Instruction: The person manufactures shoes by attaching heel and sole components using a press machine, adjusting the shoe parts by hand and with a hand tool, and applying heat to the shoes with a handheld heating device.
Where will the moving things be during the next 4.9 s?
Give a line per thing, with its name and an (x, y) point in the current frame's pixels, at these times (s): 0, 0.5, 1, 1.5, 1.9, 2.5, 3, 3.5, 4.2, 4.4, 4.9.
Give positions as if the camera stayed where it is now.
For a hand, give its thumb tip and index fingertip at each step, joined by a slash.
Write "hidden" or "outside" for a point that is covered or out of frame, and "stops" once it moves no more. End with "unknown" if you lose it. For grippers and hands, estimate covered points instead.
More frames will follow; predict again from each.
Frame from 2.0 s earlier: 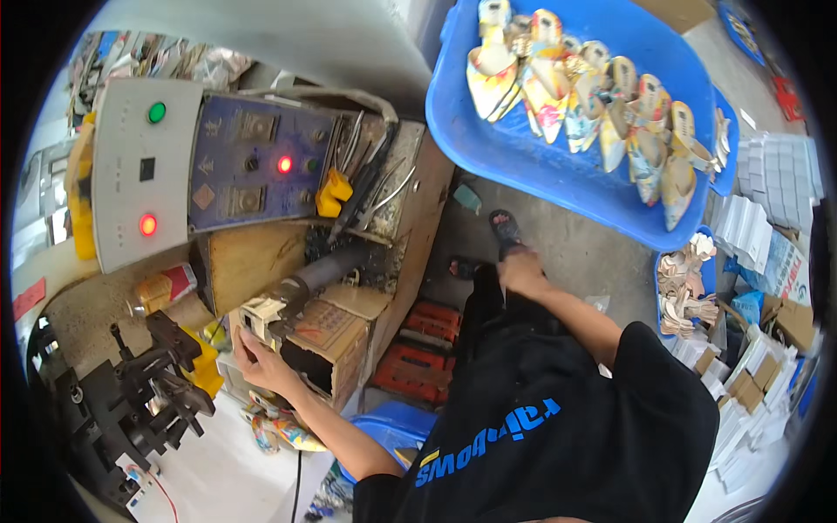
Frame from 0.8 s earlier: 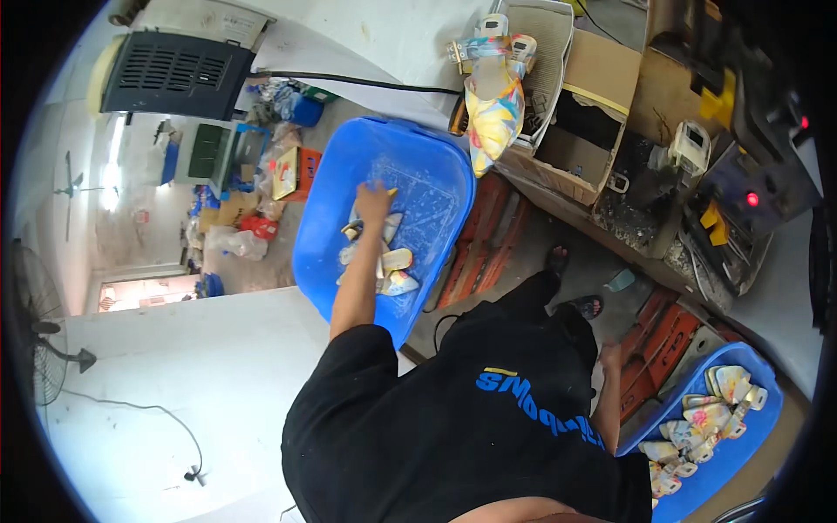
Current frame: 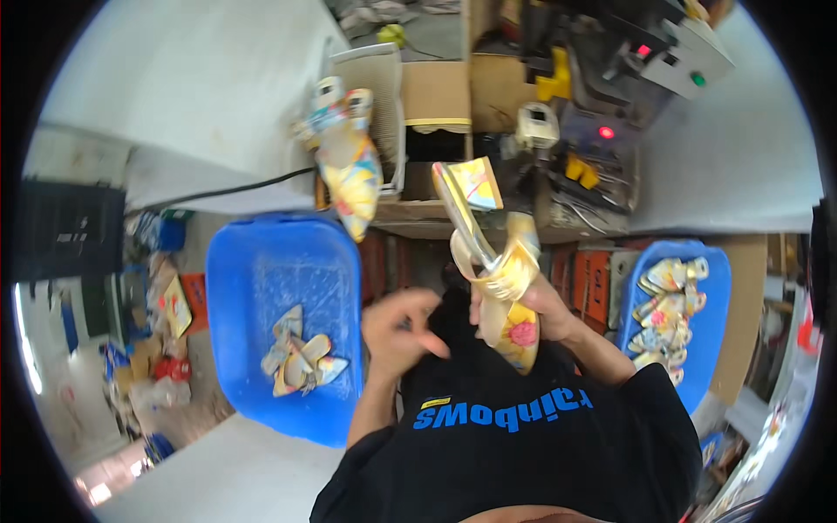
floral pointed block-heel shoe: (497, 268) (555, 178) (547, 176) (550, 181) (549, 182) (548, 179) (551, 177) (549, 188) (682, 355) hidden hidden
small black heel insert: hidden hidden hidden hidden hidden (445, 161) (444, 153) (462, 151) (528, 106) hidden hidden
left hand: (447, 342)/(435, 299) (509, 96)/(524, 102) (531, 102)/(542, 105) (527, 106)/(540, 112) (524, 95)/(531, 107) (446, 147)/(448, 144) (435, 140)/(445, 140) (455, 132)/(467, 127) (529, 105)/(525, 95) (522, 123)/(517, 110) (309, 343)/(296, 336)
right hand: (524, 294)/(470, 275) (546, 200)/(569, 174) (537, 192)/(565, 166) (538, 197)/(564, 169) (534, 191)/(566, 172) (529, 206)/(571, 163) (535, 206)/(571, 168) (518, 208)/(565, 165) (670, 339)/(684, 332) (648, 331)/(660, 326) (619, 223)/(629, 210)

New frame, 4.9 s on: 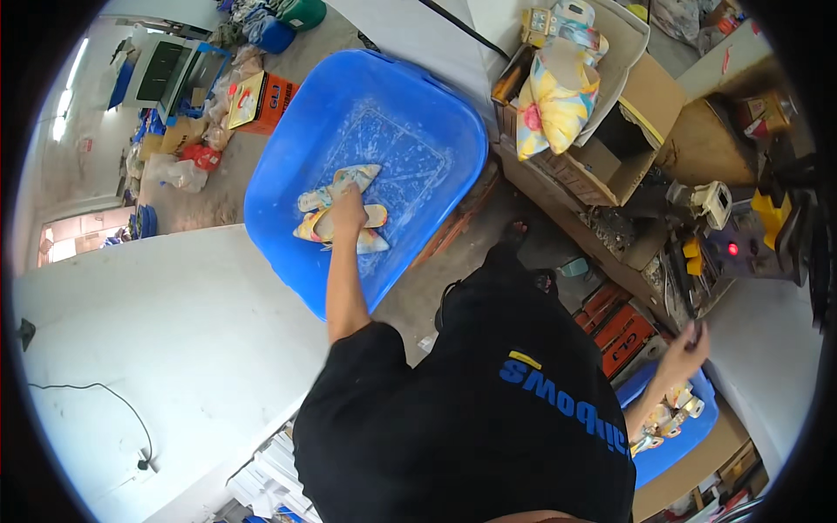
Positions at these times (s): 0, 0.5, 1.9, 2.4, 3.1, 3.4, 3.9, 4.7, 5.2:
floral pointed block-heel shoe: (336, 221) (429, 272) (704, 250) (694, 256) (691, 258) (693, 258) (703, 269) (674, 394) (615, 443)
small black heel insert: hidden hidden hidden hidden hidden hidden (615, 151) (701, 145) hidden
left hand: (362, 204)/(353, 189) (413, 287)/(402, 203) (722, 180)/(725, 193) (714, 174)/(709, 187) (715, 173)/(710, 184) (711, 175)/(710, 184) (624, 144)/(622, 141) (704, 144)/(698, 141) (696, 195)/(709, 176)
right hand: (691, 324)/(703, 322) (530, 351)/(581, 228) (660, 249)/(712, 264) (664, 247)/(710, 259) (663, 244)/(712, 261) (665, 244)/(712, 256) (666, 243)/(716, 261) (652, 379)/(679, 381) (605, 431)/(612, 434)

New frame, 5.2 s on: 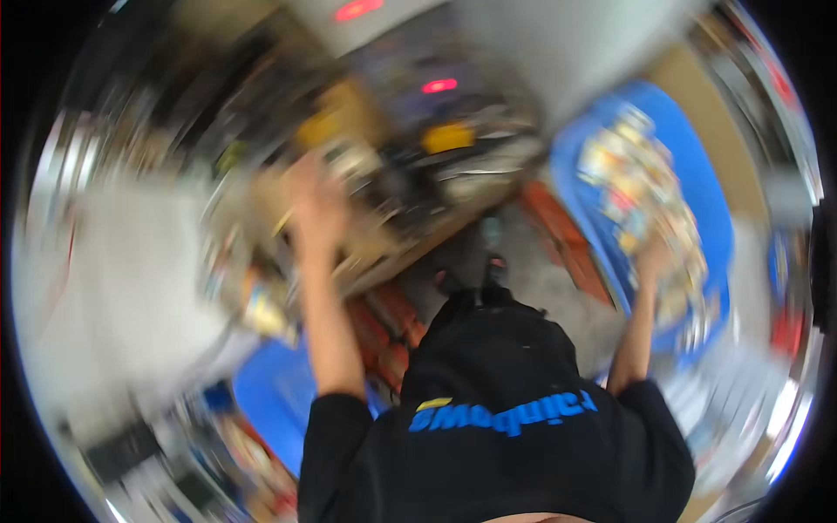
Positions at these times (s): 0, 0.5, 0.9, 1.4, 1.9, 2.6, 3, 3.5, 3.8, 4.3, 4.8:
floral pointed block-heel shoe: hidden (371, 439) (359, 453) (326, 287) (379, 202) (387, 202) (389, 204) (371, 221) (374, 221) (365, 216) (379, 218)
left hand: (338, 177)/(322, 156) (382, 432)/(362, 423) (358, 443)/(345, 458) (324, 362)/(260, 342) (309, 150)/(330, 133) (329, 128)/(352, 116) (330, 131)/(349, 120) (318, 157)/(328, 153) (352, 234)/(346, 237) (331, 226)/(324, 226) (318, 217)/(325, 214)
right hand: (648, 241)/(655, 231) (454, 156)/(431, 150) (353, 303)/(335, 306) (380, 348)/(336, 258) (374, 231)/(388, 163) (364, 240)/(389, 171) (366, 238)/(394, 168) (355, 243)/(385, 164) (353, 245)/(380, 163) (337, 255)/(369, 175) (360, 238)/(387, 165)

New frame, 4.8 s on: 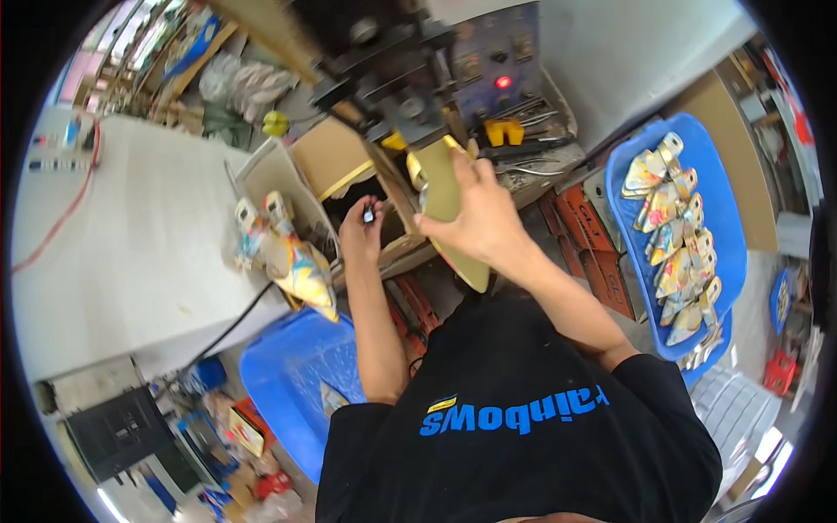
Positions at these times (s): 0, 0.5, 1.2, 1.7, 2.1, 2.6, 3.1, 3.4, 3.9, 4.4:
floral pointed block-heel shoe: (447, 203) (450, 194) (656, 271) (624, 266) (630, 270) (648, 287) (618, 288) (587, 315) (582, 282) (576, 290)
small black heel insert: (369, 213) (377, 201) (399, 125) (434, 151) (479, 188) (565, 273) (540, 287) (537, 302) (527, 295) (519, 289)
left hand: (360, 200)/(367, 198) (364, 192)/(372, 187) (404, 129)/(396, 118) (628, 272)/(632, 199) (614, 284)/(637, 215) (589, 290)/(643, 288) (579, 307)/(604, 298) (546, 320)/(604, 327) (577, 335)/(543, 223) (560, 319)/(547, 248)
right hand: (426, 220)/(460, 151) (439, 219)/(465, 147) (695, 326)/(645, 296) (629, 355)/(627, 250) (636, 345)/(643, 252) (660, 299)/(672, 293) (629, 327)/(656, 287) (604, 365)/(555, 307) (576, 301)/(571, 208) (577, 309)/(572, 232)

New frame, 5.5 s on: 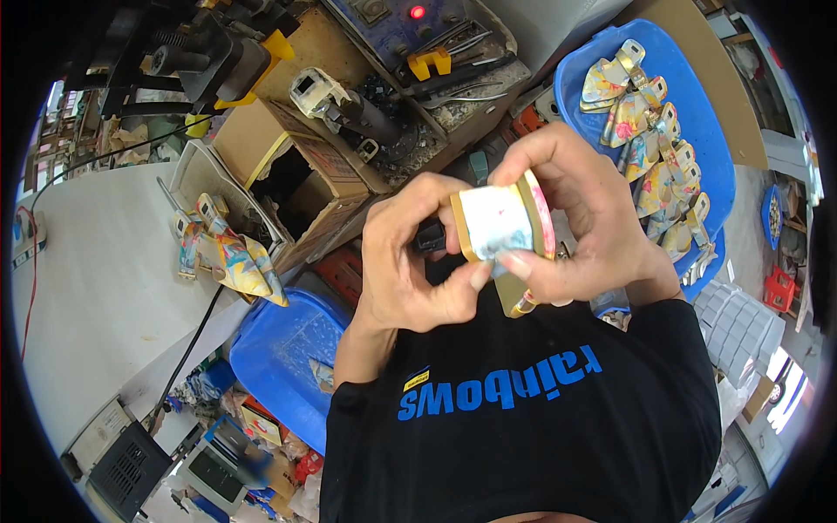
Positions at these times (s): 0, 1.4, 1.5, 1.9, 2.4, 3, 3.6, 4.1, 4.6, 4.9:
floral pointed block-heel shoe: (513, 235) (544, 219) (535, 195) (662, 188) (684, 199) (679, 209) (674, 218) stops
floral pointed block-heel shoe: (322, 375) (322, 375) (322, 375) (322, 375) (322, 375) (323, 397) (382, 229) (356, 144) (359, 141) (361, 138)
left hand: (491, 269)/(476, 201) (567, 266)/(566, 222) (573, 213)/(553, 198) (654, 178)/(641, 167) (367, 264)/(366, 255) (313, 395)/(320, 392) (389, 253)/(372, 229) (280, 97)/(305, 89) (299, 75)/(318, 62) (298, 77)/(315, 62)
right hand: (514, 256)/(502, 173) (600, 194)/(576, 163) (637, 176)/(619, 122) (639, 211)/(681, 203) (638, 134)/(667, 137) (400, 247)/(380, 233) (420, 265)/(388, 186) (349, 160)/(379, 90) stops

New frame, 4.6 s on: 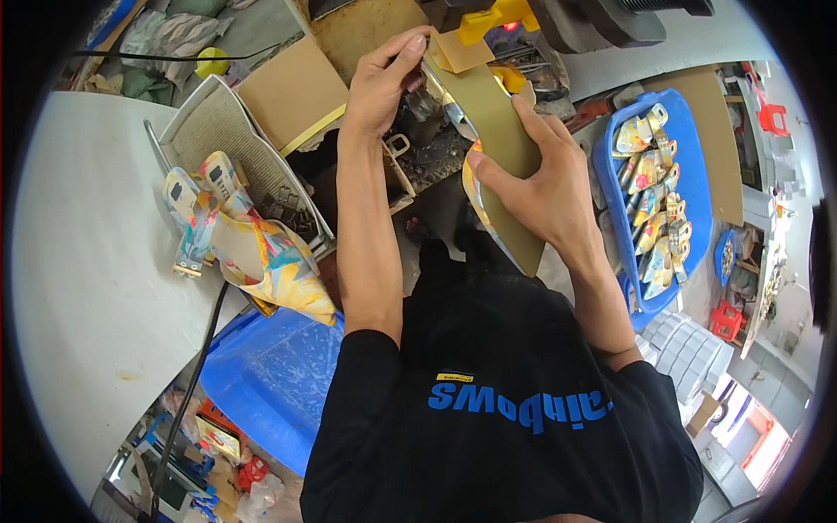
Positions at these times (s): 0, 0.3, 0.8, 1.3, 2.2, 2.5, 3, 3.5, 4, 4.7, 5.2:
floral pointed block-heel shoe: (489, 144) (495, 142) (499, 154) (494, 162) (496, 161) (497, 158) (508, 170) (667, 229) (692, 246) (655, 224) (664, 225)
small black heel insert: hidden hidden hidden hidden hidden hidden (350, 156) (334, 95) (397, 49) hidden hidden
left hand: (421, 39)/(434, 34) (417, 40)/(430, 33) (411, 41)/(430, 40) (410, 39)/(435, 42) (401, 50)/(406, 44) (351, 150)/(348, 145) (336, 146)/(337, 140) (315, 97)/(323, 85) (402, 58)/(391, 43) (357, 178)/(354, 176) (310, 247)/(246, 253)
right hand: (482, 160)/(521, 104) (482, 160)/(520, 104) (482, 160)/(514, 98) (477, 174)/(520, 93) (479, 174)/(515, 97) (475, 176)/(519, 96) (460, 177)/(507, 102) (689, 249)/(660, 222) (704, 281)/(678, 234) (664, 203)/(673, 202) (654, 184)/(663, 175)

